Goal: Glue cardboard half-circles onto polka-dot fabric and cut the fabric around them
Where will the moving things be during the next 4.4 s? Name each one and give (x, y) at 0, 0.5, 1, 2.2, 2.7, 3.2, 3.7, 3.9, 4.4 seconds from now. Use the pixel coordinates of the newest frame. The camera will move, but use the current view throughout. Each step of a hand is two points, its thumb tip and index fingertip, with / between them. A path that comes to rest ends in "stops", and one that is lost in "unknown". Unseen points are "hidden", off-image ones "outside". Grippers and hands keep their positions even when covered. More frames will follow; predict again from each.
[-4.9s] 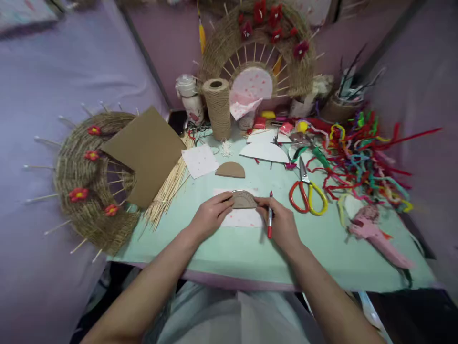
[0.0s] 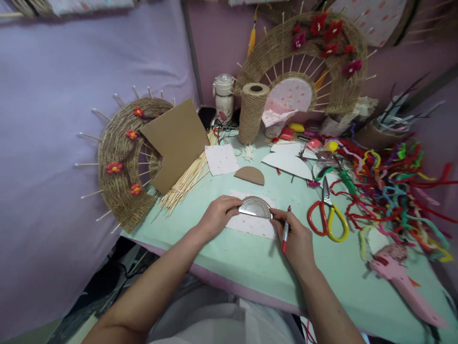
left hand: (238, 209)/(245, 205) (239, 209)/(245, 208) (239, 209)/(245, 206) (247, 214)/(249, 208) (255, 232)/(258, 207) (269, 243)/(260, 210) stops

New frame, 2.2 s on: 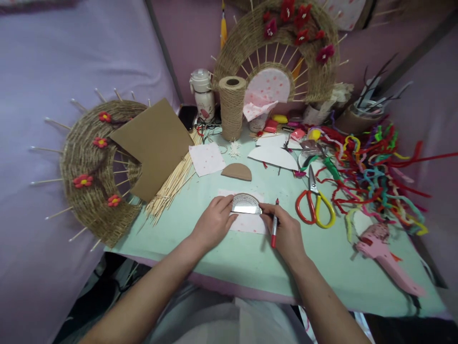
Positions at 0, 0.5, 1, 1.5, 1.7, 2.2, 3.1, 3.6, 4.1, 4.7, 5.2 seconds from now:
left hand: (236, 213)/(237, 206) (246, 230)/(247, 204) (260, 239)/(249, 207) (257, 240)/(248, 209) (260, 242)/(249, 209) (260, 242)/(249, 210) (258, 242)/(248, 208) (258, 237)/(251, 207) (255, 235)/(253, 207) (232, 211)/(245, 191) (235, 211)/(249, 199)

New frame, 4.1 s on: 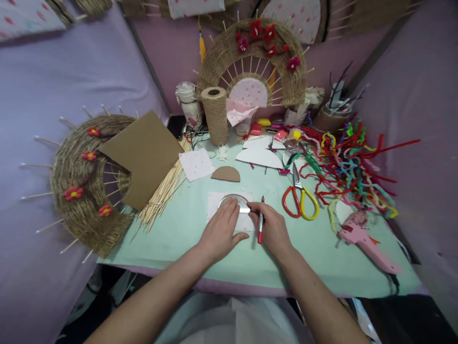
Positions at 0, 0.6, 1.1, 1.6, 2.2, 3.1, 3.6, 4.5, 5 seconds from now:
red and silver pen: (260, 221) (261, 221) (261, 221) (262, 222) (263, 182) (246, 179) stops
left hand: (246, 234)/(243, 206) (222, 212)/(233, 192) (225, 212)/(238, 199) (231, 215)/(241, 206) (227, 219)/(238, 209) (226, 218)/(238, 209) (227, 218)/(238, 208) (230, 218)/(238, 209) (230, 217)/(238, 208)
right hand: (253, 214)/(248, 207) (254, 213)/(248, 208) (254, 214)/(248, 207) (253, 213)/(248, 208) (245, 178)/(241, 183) (235, 183)/(240, 188) stops

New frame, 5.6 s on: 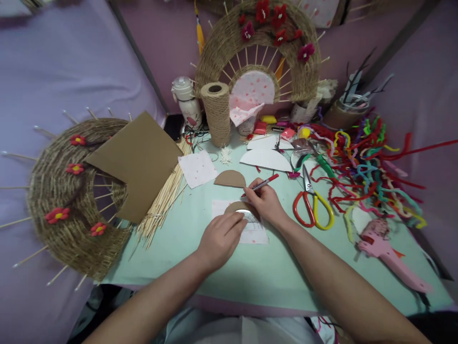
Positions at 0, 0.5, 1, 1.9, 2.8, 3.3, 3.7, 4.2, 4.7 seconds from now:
clear plastic protractor: (244, 221) (242, 219) (228, 185) (229, 187) (242, 203) (239, 200) (240, 209) (203, 185) (205, 187)
red and silver pen: (260, 185) (273, 181) (276, 184) (270, 192) (269, 194) (272, 191) (276, 209) stops
left hand: (240, 230)/(248, 221) (239, 228)/(237, 211) (227, 193)/(220, 181) (227, 194)/(221, 178) (241, 212)/(239, 189) (238, 209)/(235, 189) (238, 215)/(235, 193) (202, 191)/(191, 181) (206, 193)/(197, 184)
right hand: (245, 187)/(250, 193) (258, 181)/(261, 186) (266, 178)/(261, 179) (260, 183)/(256, 182) (257, 185)/(256, 183) (260, 185)/(259, 182) (258, 207)/(259, 195) (265, 201)/(266, 194) (266, 202)/(265, 195)

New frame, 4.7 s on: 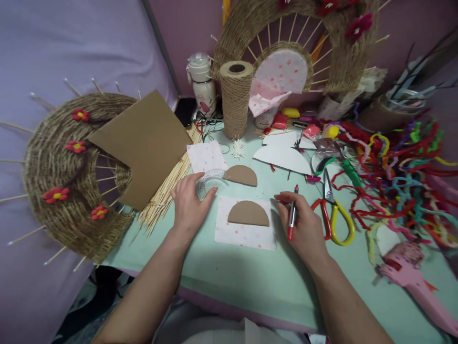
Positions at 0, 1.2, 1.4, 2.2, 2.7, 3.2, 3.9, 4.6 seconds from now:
clear plastic protractor: (213, 181) (238, 210) stops
red and silver pen: (293, 213) (272, 229) (268, 230) stops
left hand: (214, 187)/(205, 176) (235, 210)/(232, 196) stops
right hand: (279, 205)/(279, 197) (260, 225)/(256, 215) (259, 225)/(252, 215) (260, 223)/(250, 216) (260, 223)/(253, 221) (259, 223)/(254, 222) (259, 223)/(256, 223) (261, 223)/(254, 217)

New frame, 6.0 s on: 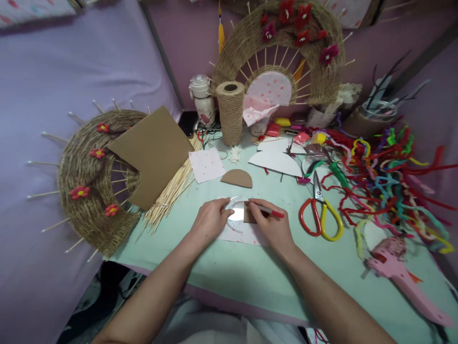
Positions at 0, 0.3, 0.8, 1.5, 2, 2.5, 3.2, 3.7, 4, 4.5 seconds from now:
clear plastic protractor: (235, 212) (235, 213) (235, 214) (235, 214) (220, 204) (235, 214) (237, 213) (242, 216) stops
red and silver pen: (265, 208) (264, 210) (264, 217) (271, 221) (283, 213) (269, 218) (264, 219) (268, 217) (262, 218) (269, 217)
left hand: (231, 209)/(232, 202) (231, 209)/(233, 203) (231, 210)/(233, 204) (231, 210)/(233, 204) (221, 198)/(218, 188) (227, 207)/(231, 195) (229, 210)/(230, 197) (234, 230)/(242, 223) (242, 240)/(249, 227) (241, 237)/(247, 226)
right hand: (252, 204)/(247, 204) (252, 204)/(247, 204) (252, 211)/(246, 210) (257, 219)/(252, 224) (266, 206)/(262, 209) (247, 223)/(255, 213) (245, 223)/(251, 216) (252, 223)/(251, 210) (249, 221)/(247, 212) (255, 222)/(251, 209)

